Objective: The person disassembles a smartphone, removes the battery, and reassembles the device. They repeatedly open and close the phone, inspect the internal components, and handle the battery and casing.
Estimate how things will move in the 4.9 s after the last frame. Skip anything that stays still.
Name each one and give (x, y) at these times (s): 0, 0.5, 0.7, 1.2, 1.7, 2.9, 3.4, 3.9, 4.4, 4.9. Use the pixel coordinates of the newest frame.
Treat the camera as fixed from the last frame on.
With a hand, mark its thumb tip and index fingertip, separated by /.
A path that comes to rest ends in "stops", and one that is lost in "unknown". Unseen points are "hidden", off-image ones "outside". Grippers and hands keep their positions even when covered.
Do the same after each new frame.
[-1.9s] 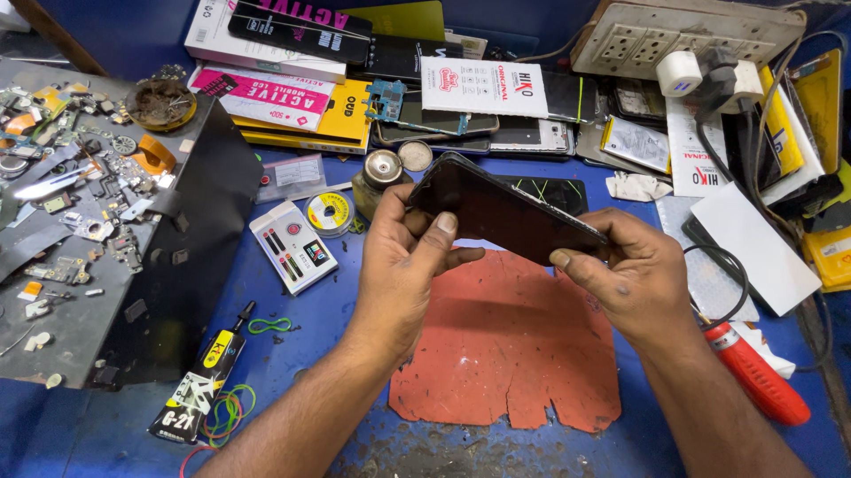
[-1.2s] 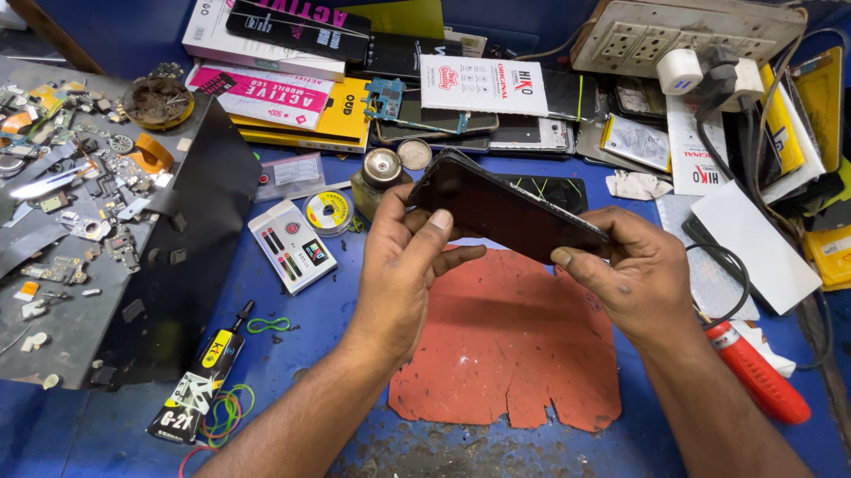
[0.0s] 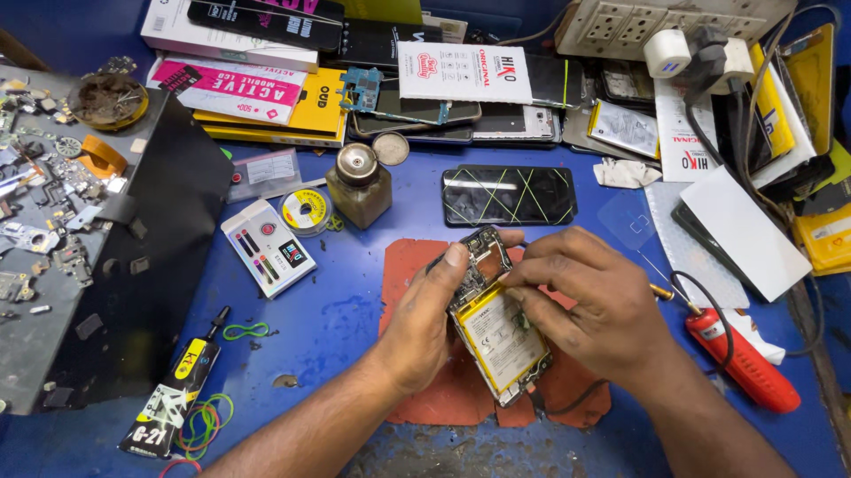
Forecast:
opened black smartphone with yellow-edged battery: (495, 319) (494, 326) (482, 331) (471, 335) (486, 332) hidden hidden hidden (482, 320) (482, 325)
left hand: (455, 246)/(515, 238) (456, 243)/(518, 247) (445, 247)/(507, 248) (456, 273)/(490, 274) (451, 249)/(519, 248) unknown
right hand: (517, 298)/(513, 275) (510, 303)/(505, 280) (495, 299)/(494, 280) (492, 312)/(493, 288) (504, 312)/(502, 291) unknown

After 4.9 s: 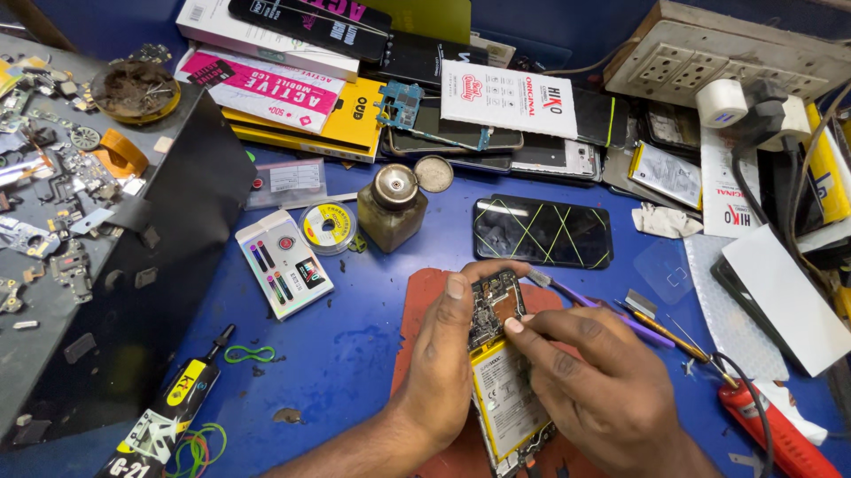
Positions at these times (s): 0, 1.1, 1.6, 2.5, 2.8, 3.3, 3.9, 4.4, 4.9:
opened black smartphone with yellow-edged battery: (505, 372) (492, 356) (524, 401) (531, 383) (511, 412) stops
left hand: (451, 278)/(521, 277) (424, 259)/(521, 260) (510, 327)/(555, 366) (524, 317)/(564, 335) (496, 326)/(550, 382) (496, 327)/(552, 380) (490, 326)/(548, 379) (492, 321)/(552, 366) (492, 324)/(550, 372)
right hand: (528, 358)/(516, 319) (553, 328)/(557, 295) (529, 375)/(523, 328) (527, 354)/(525, 310) (506, 372)/(497, 329) (503, 375)/(494, 330) (511, 368)/(495, 329) (511, 362)/(495, 327) (512, 361)/(495, 327)

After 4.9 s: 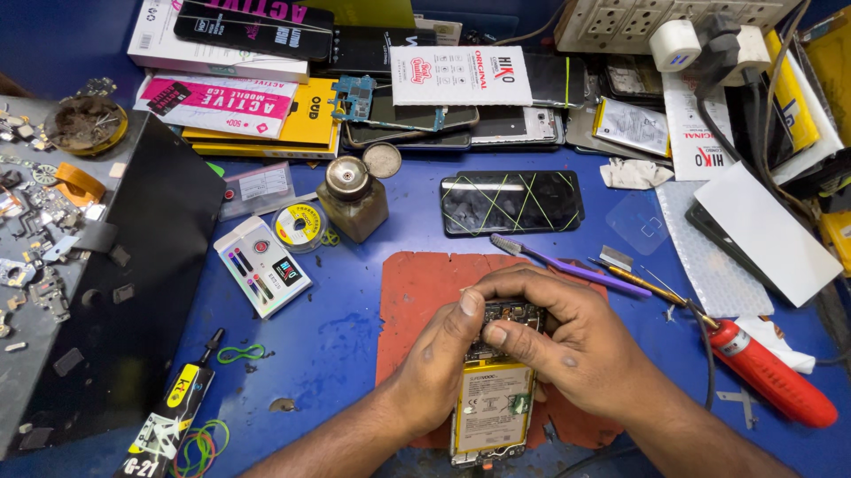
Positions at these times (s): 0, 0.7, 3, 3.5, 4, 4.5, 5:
opened black smartphone with yellow-edged battery: (497, 380) (497, 380) (457, 369) (456, 368) (410, 343) (423, 342) (474, 348)
left hand: (466, 296)/(535, 336) (464, 295)/(535, 324) (394, 283)/(490, 318) (393, 286)/(486, 319) (339, 258)/(434, 282) (349, 255)/(450, 274) (412, 261)/(509, 278)

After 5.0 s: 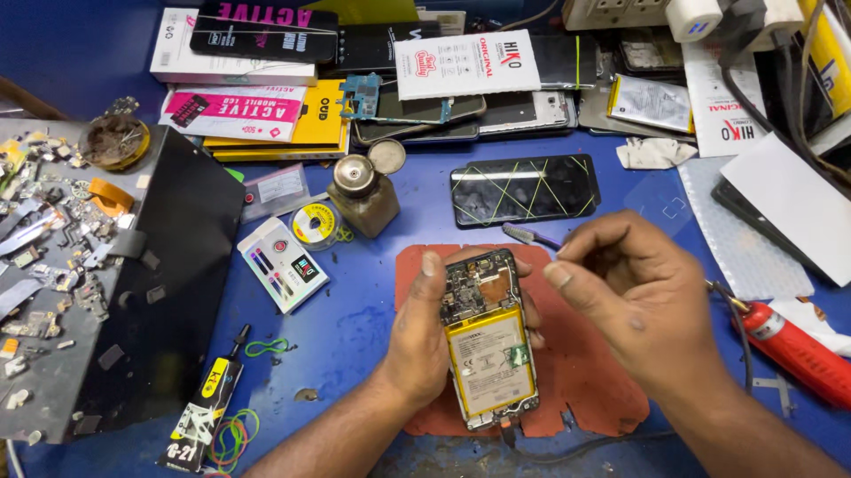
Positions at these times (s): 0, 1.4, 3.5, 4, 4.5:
opened black smartphone with yellow-edged battery: (488, 337) (417, 304) (436, 261) stops
left hand: (422, 254)/(522, 267) (343, 234)/(405, 241) unknown
right hand: (557, 273)/(566, 257) (453, 297)/(452, 248) (448, 287)/(444, 256) stops

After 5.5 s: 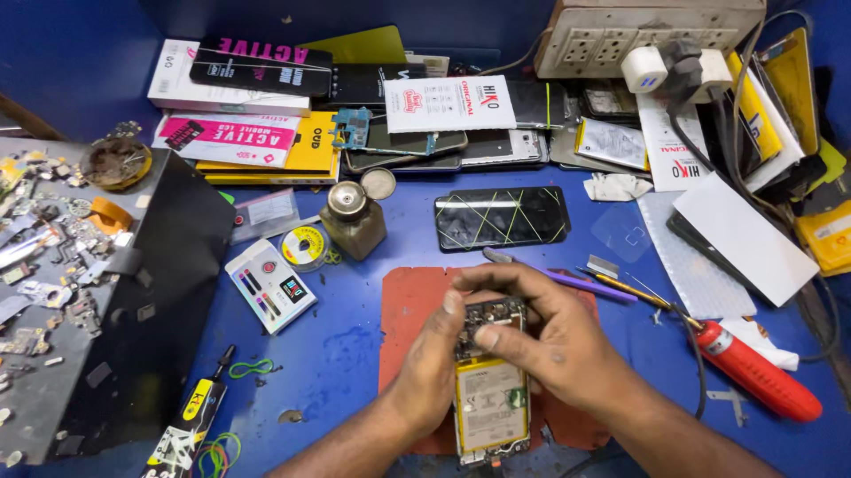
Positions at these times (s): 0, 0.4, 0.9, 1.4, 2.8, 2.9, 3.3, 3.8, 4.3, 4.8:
opened black smartphone with yellow-edged battery: (491, 380) (492, 383) (491, 381) (490, 380) (488, 360) (487, 355) (467, 310) (497, 310) (494, 285) (493, 285)
left hand: (449, 293)/(517, 312) (453, 299)/(517, 322) (450, 301)/(516, 300) (452, 301)/(511, 293) (487, 300)/(517, 287) (484, 296)/(513, 283) (450, 267)/(465, 239) (471, 293)/(470, 278) (447, 273)/(445, 264) (457, 280)/(455, 263)
right hand: (485, 335)/(472, 285) (476, 340)/(472, 311) (494, 317)/(469, 307) (502, 311)/(472, 302) (547, 286)/(532, 255) (542, 288)/(529, 254) (466, 366)/(473, 269) (521, 337)/(484, 295) (524, 317)/(508, 289) (522, 304)/(517, 291)

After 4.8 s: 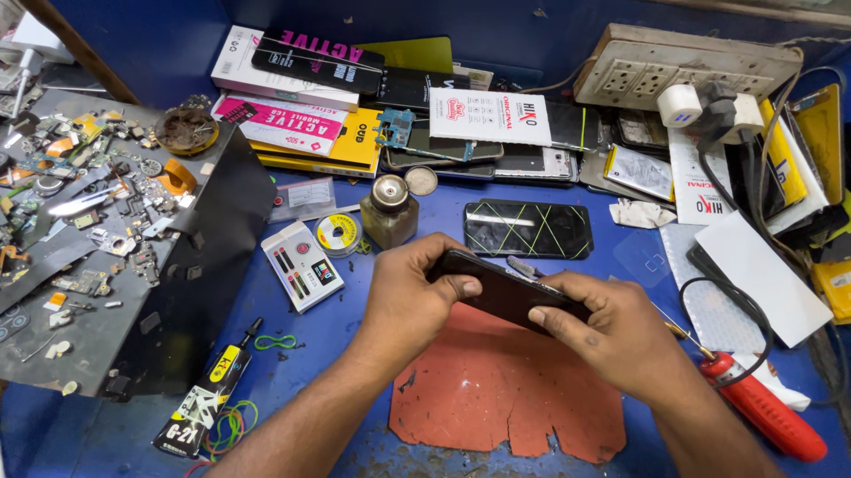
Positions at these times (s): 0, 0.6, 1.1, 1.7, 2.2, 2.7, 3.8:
opened black smartphone with yellow-edged battery: (509, 293) (515, 303) (518, 337) (509, 343) (509, 342) (515, 339) (524, 349)
left hand: (476, 283)/(476, 267) (467, 291)/(472, 280) (470, 315)/(488, 310) (468, 329)/(492, 322) (472, 330)/(494, 325) (484, 331)/(502, 322) (496, 339)/(504, 329)
right hand: (535, 315)/(531, 302) (538, 329)/(530, 307) (543, 335)/(536, 337) (541, 358)/(542, 356) (543, 363)/(547, 358) (549, 357)/(553, 358) (563, 368)/(562, 368)

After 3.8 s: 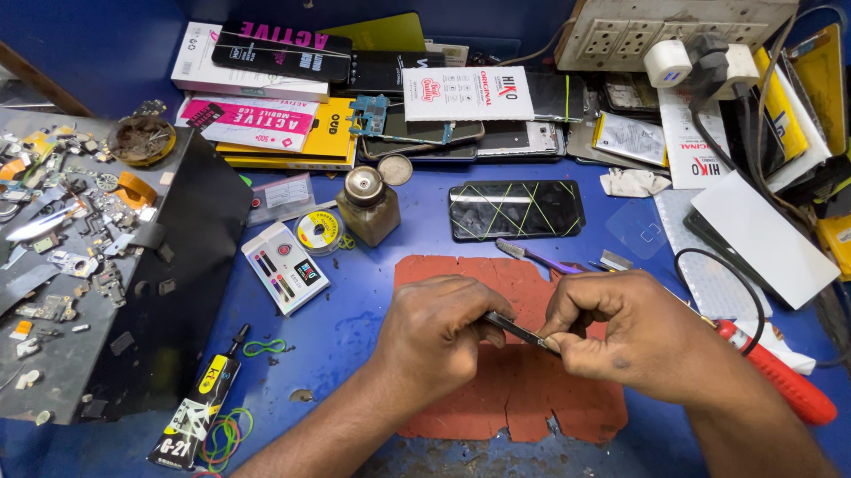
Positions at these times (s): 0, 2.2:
left hand: (492, 326)/(498, 315) (531, 291)/(535, 283)

